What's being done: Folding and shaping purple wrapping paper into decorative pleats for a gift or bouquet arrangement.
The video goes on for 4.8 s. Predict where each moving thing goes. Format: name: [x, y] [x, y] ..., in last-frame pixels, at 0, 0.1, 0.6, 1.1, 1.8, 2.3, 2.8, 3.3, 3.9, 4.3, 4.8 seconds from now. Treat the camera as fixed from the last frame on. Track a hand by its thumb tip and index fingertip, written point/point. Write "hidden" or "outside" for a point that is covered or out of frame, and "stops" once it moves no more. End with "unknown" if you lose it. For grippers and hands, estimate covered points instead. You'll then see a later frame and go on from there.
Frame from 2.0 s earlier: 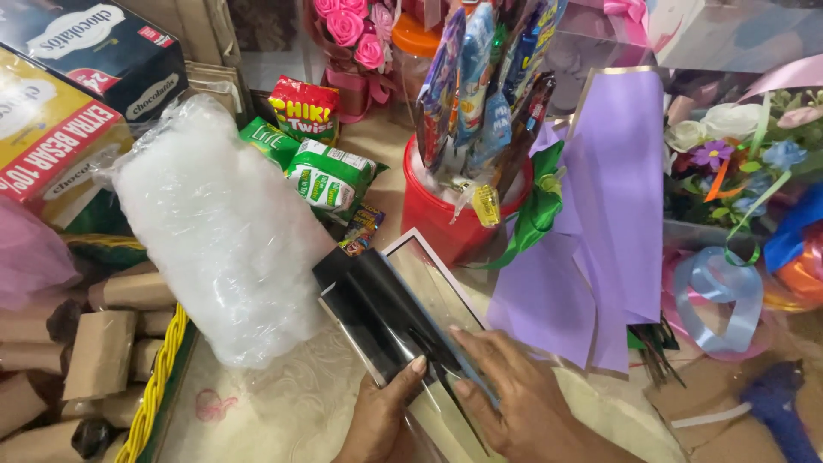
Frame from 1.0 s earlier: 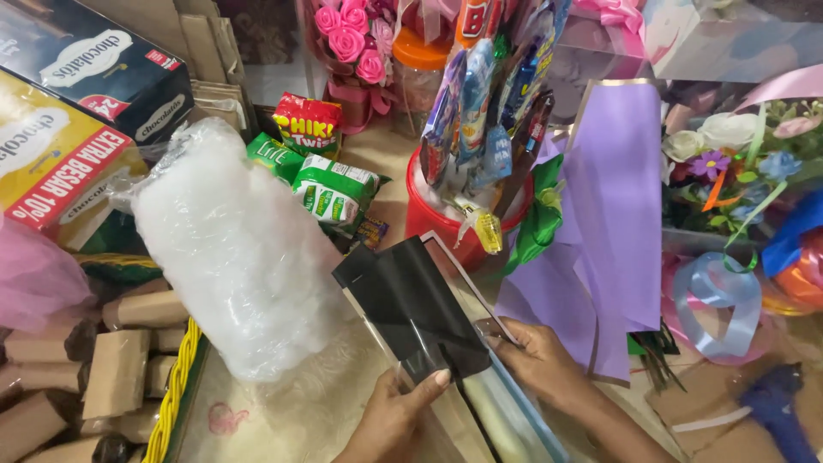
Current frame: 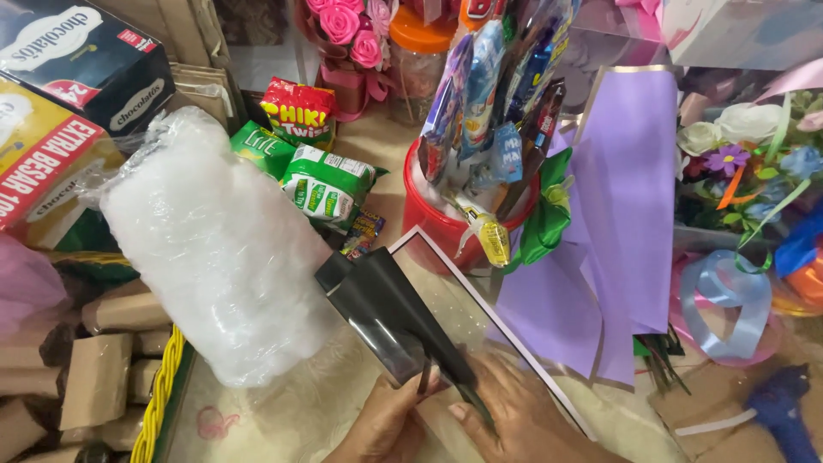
bundle of black, cream and clear wrapping sheets: [418, 354] [418, 355] [429, 355] [438, 355] [441, 367] [454, 365] [446, 347] [432, 340] [385, 303] [396, 277] [388, 319]
left hand: [438, 369]/[457, 353] [435, 366]/[451, 351] [433, 358]/[441, 342] [432, 358]/[440, 342] [432, 358]/[446, 340] [443, 371]/[458, 348] [441, 362]/[447, 349] [432, 362]/[442, 337] [402, 329]/[357, 247] [406, 293]/[367, 222] [364, 349]/[354, 289]
right hand: [454, 404]/[448, 355] [450, 403]/[448, 355] [485, 367]/[488, 309] [491, 343]/[472, 317] [472, 389]/[463, 320] [481, 364]/[473, 312] [481, 391]/[484, 365] [458, 392]/[433, 353] [405, 315]/[395, 260] [406, 286]/[398, 282] [435, 369]/[409, 319]

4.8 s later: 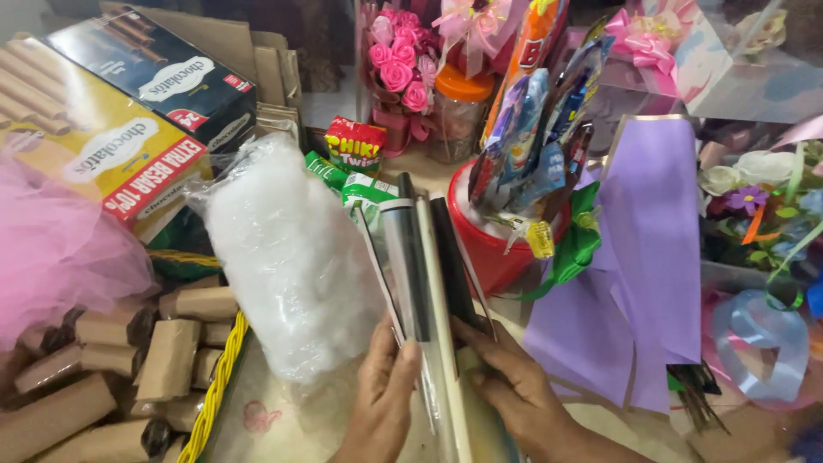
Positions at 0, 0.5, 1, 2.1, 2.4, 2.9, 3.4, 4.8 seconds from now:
bundle of black, cream and clear wrapping sheets: [431, 322] [428, 335] [398, 323] [392, 162] [339, 94] [290, 30] [233, 6] outside
left hand: [411, 343]/[400, 294] [465, 380]/[392, 322] [401, 351]/[359, 302] [366, 210]/[344, 169] [349, 137]/[359, 117] [294, 41]/[277, 7] outside [314, 35]/[286, 22]
right hand: [472, 373]/[448, 325] [442, 386]/[445, 316] [413, 442]/[391, 357] [403, 268]/[384, 208] [366, 200]/[357, 154] [348, 188]/[367, 116] [425, 330]/[420, 269] [440, 342]/[421, 312]

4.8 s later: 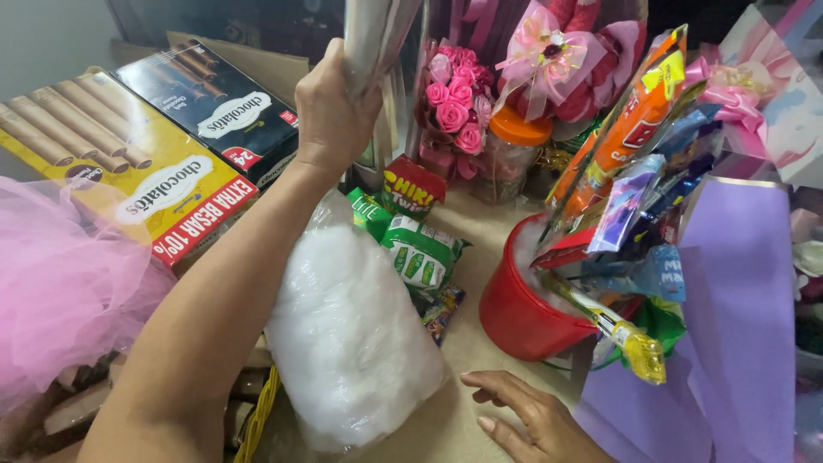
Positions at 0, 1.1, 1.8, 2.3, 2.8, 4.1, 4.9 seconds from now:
bundle of black, cream and clear wrapping sheets: [373, 39] [295, 59] [299, 99] [292, 126] [281, 106] [287, 111] [287, 111]
small purple wrapping paper sheet with gold edge: [643, 414] [643, 414] [643, 414] [643, 414] [643, 414] outside outside
creased purple wrapping paper sheet: hidden hidden hidden hidden hidden outside [768, 404]
left hand: [373, 79]/[347, 66] [268, 27]/[231, 35] [222, 87]/[215, 31] [244, 106]/[243, 99] [259, 104]/[256, 77] outside/[752, 461] outside
right hand: [484, 418]/[463, 377] [471, 419]/[452, 392] [473, 419]/[452, 392] [478, 428]/[455, 398] [510, 462]/[482, 420] outside outside

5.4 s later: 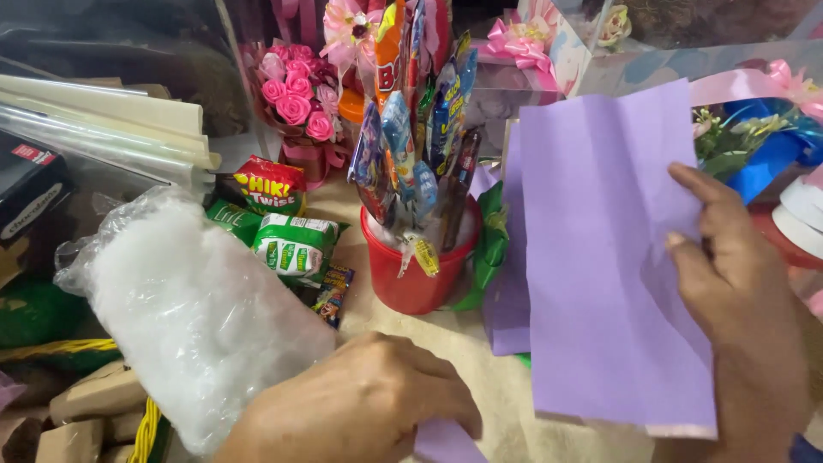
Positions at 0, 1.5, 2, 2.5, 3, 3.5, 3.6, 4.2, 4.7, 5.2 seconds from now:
small purple wrapping paper sheet with gold edge: [447, 444] [443, 312] [429, 284] [431, 278] [430, 275] [429, 276] [431, 276] [448, 289] [473, 336] [497, 304]
creased purple wrapping paper sheet: [615, 257] [523, 351] stops
left hand: [438, 420]/[472, 429] [383, 278]/[389, 259] [388, 269]/[391, 257] [385, 263]/[388, 254] [392, 255]/[393, 243] [378, 263]/[374, 254] [376, 262]/[371, 258] [410, 292]/[389, 296] [481, 306]/[436, 321] [494, 378]/[488, 269]
right hand: [670, 241]/[683, 224] [482, 271]/[477, 266] [485, 269]/[486, 255] [486, 263]/[484, 257] [483, 265]/[476, 252] [486, 252]/[485, 251] [488, 249]/[488, 250] [494, 268]/[504, 273] [483, 302]/[502, 311] [523, 271]/[541, 292]

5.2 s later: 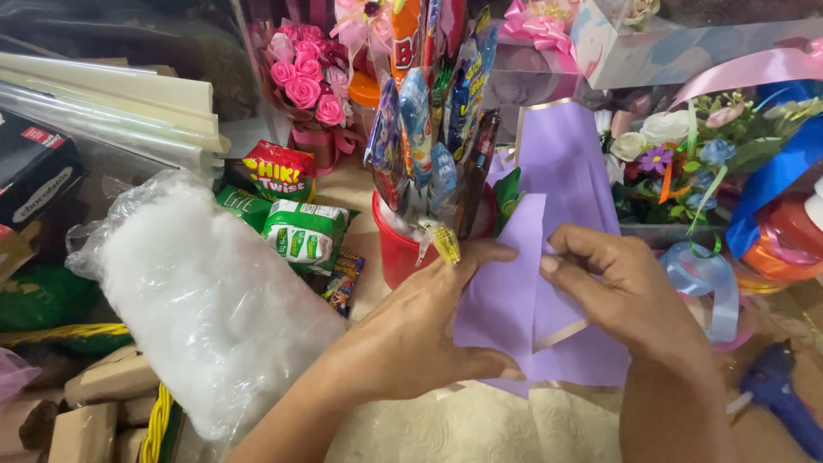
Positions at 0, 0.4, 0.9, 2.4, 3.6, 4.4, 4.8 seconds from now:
small purple wrapping paper sheet with gold edge: [514, 296] [555, 297] [578, 280] [537, 281] [504, 319] [475, 352] [478, 344]
left hand: [513, 372]/[507, 259] [506, 398]/[509, 223] [512, 401]/[525, 235] [479, 278]/[505, 254] [448, 331]/[478, 342] [451, 338]/[443, 321] [462, 338]/[467, 341]
right hand: [543, 262]/[561, 284] [601, 245]/[581, 224] [629, 233]/[605, 219] [589, 259]/[563, 233] [532, 315]/[522, 315] [482, 340]/[465, 340] [480, 333]/[471, 340]

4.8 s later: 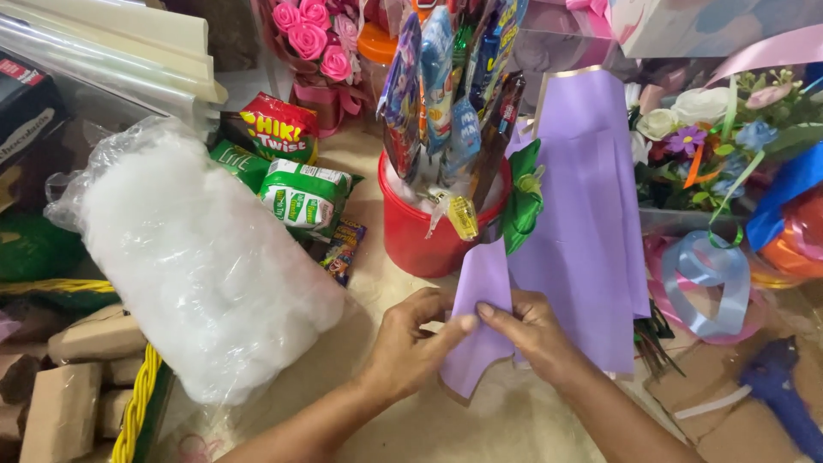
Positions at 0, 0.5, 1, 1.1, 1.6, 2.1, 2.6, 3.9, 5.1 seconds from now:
small purple wrapping paper sheet with gold edge: [478, 319] [486, 282] [487, 260] [482, 276] [464, 289] [464, 328] [452, 300] [474, 244] [485, 215]
left hand: [464, 311]/[468, 315] [469, 292]/[476, 290] [458, 271]/[445, 285] [459, 275]/[444, 291] [456, 288]/[425, 296] [433, 328]/[428, 339] [496, 352]/[499, 345] [467, 261]/[465, 267] [455, 238]/[450, 239]
right hand: [481, 308]/[472, 314] [484, 291]/[485, 257] [499, 255]/[500, 249] [502, 257]/[491, 246] [500, 256]/[498, 212] [479, 329]/[473, 319] [515, 313]/[510, 310] [464, 275]/[458, 267] [495, 283]/[490, 286]

